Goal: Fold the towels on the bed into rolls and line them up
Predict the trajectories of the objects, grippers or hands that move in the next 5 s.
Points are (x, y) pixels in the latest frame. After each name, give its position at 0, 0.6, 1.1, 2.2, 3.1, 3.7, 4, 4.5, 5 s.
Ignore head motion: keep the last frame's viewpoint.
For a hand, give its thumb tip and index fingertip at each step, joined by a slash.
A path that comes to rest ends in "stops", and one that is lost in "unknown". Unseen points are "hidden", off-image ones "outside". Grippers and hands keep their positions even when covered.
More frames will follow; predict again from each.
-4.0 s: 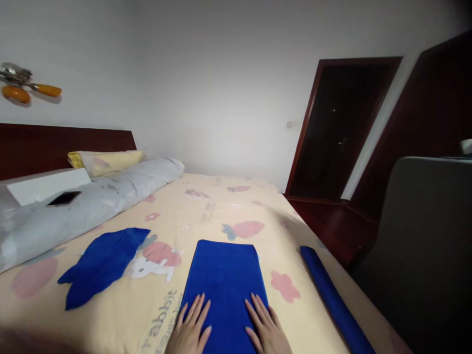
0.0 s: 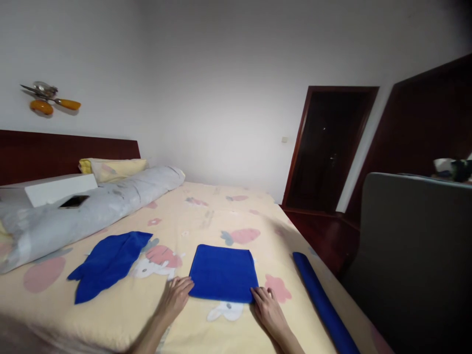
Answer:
blue towel: (223, 274) (223, 284) (224, 282) (223, 283) (224, 273) (223, 271) (222, 271) (240, 271) (262, 290)
left hand: (182, 293)/(197, 286) (182, 294)/(188, 284) (212, 310)/(219, 284) (205, 289)/(212, 269) (193, 270)/(195, 266) (213, 282)/(219, 263) (195, 278)/(203, 263) (213, 303)/(217, 290) (238, 351)/(240, 328)
right hand: (258, 300)/(250, 289) (261, 295)/(256, 289) (228, 308)/(226, 286) (240, 288)/(235, 274) (256, 272)/(253, 269) (230, 281)/(229, 263) (250, 280)/(246, 266) (265, 252)/(259, 246) (280, 255)/(275, 250)

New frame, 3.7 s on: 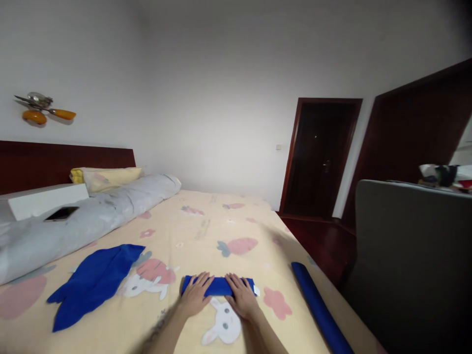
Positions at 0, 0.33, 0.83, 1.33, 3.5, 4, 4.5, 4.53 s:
blue towel: (218, 286) (218, 286) (236, 287) (259, 310) hidden (310, 314) stops
blue towel: (94, 280) (94, 280) (94, 280) (94, 280) (95, 276) (148, 298) (145, 300) (145, 300)
left hand: (209, 298)/(215, 277) (189, 294)/(198, 277) (209, 322)/(212, 307) outside/(238, 351) (117, 280)/(118, 281) (191, 295)/(192, 285) (188, 287)/(192, 290) (189, 284)/(193, 289)
right hand: (227, 297)/(225, 276) (248, 294)/(243, 279) (261, 264)/(255, 257) (276, 268)/(272, 262) unknown

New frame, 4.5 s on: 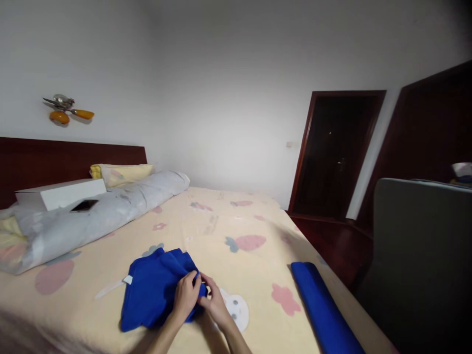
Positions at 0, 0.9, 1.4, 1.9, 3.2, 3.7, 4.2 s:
blue towel: (161, 285) (251, 299) (251, 300) (253, 306) (219, 290) (222, 297) (218, 302)
blue towel: hidden (131, 279) (105, 284) stops
left hand: (200, 275)/(203, 279) (150, 289)/(153, 280) (161, 284)/(167, 272) (221, 271)/(222, 271) (216, 297)/(219, 290) (172, 276)/(174, 280) (148, 284)/(149, 275)
right hand: (198, 293)/(198, 275) (291, 300)/(292, 297) (291, 305)/(293, 298) (293, 313)/(291, 306) (223, 282)/(230, 292) (268, 287)/(266, 294) (293, 303)/(287, 297)

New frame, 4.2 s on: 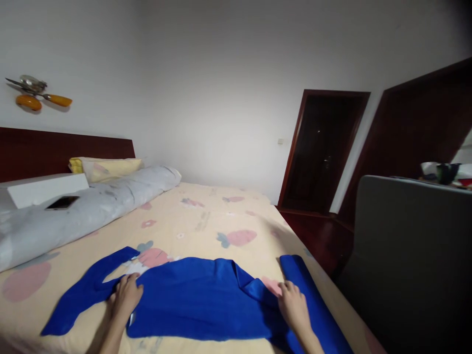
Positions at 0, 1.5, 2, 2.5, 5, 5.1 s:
left hand: (136, 283)/(137, 275) (159, 255)/(160, 251) (156, 246)/(151, 241) (164, 266)/(164, 259) (149, 291)/(150, 277) (184, 284)/(187, 269)
right hand: (281, 295)/(275, 289) (278, 267)/(274, 260) (276, 276)/(272, 261) (281, 315)/(282, 303) unknown

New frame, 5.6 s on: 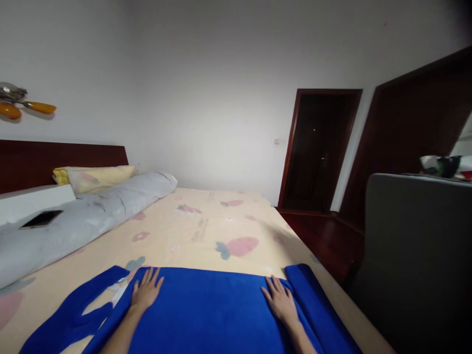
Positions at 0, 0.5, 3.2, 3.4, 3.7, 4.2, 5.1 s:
blue towel: (207, 312) (207, 312) (214, 314) (218, 304) (221, 300) (222, 285) (222, 262)
left hand: (163, 279)/(160, 268) (189, 287)/(190, 272) (221, 259)/(218, 262) (211, 241)/(208, 243) (187, 229)/(189, 227) (179, 225)/(179, 218) (188, 209)/(182, 210)
right hand: (262, 289)/(265, 277) (243, 293)/(247, 278) unknown

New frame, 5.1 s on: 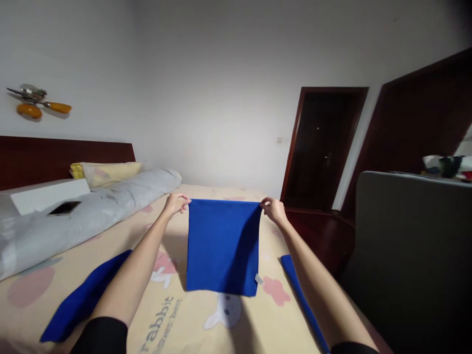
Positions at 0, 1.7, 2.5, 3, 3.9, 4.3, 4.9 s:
blue towel: (223, 246) (222, 306) (221, 298) (221, 298) (222, 287) stops
left hand: (194, 200)/(189, 202) (178, 332)/(172, 343) (206, 308)/(207, 289) (201, 278)/(201, 265) (193, 266)/(200, 261) (193, 259)/(200, 250) (219, 267)/(220, 257)
right hand: (256, 203)/(261, 206) (269, 325)/(269, 333) (234, 316)/(234, 294) (237, 280)/(239, 268) (251, 264)/(245, 264) (250, 258)/(245, 254) (223, 266)/(223, 257)

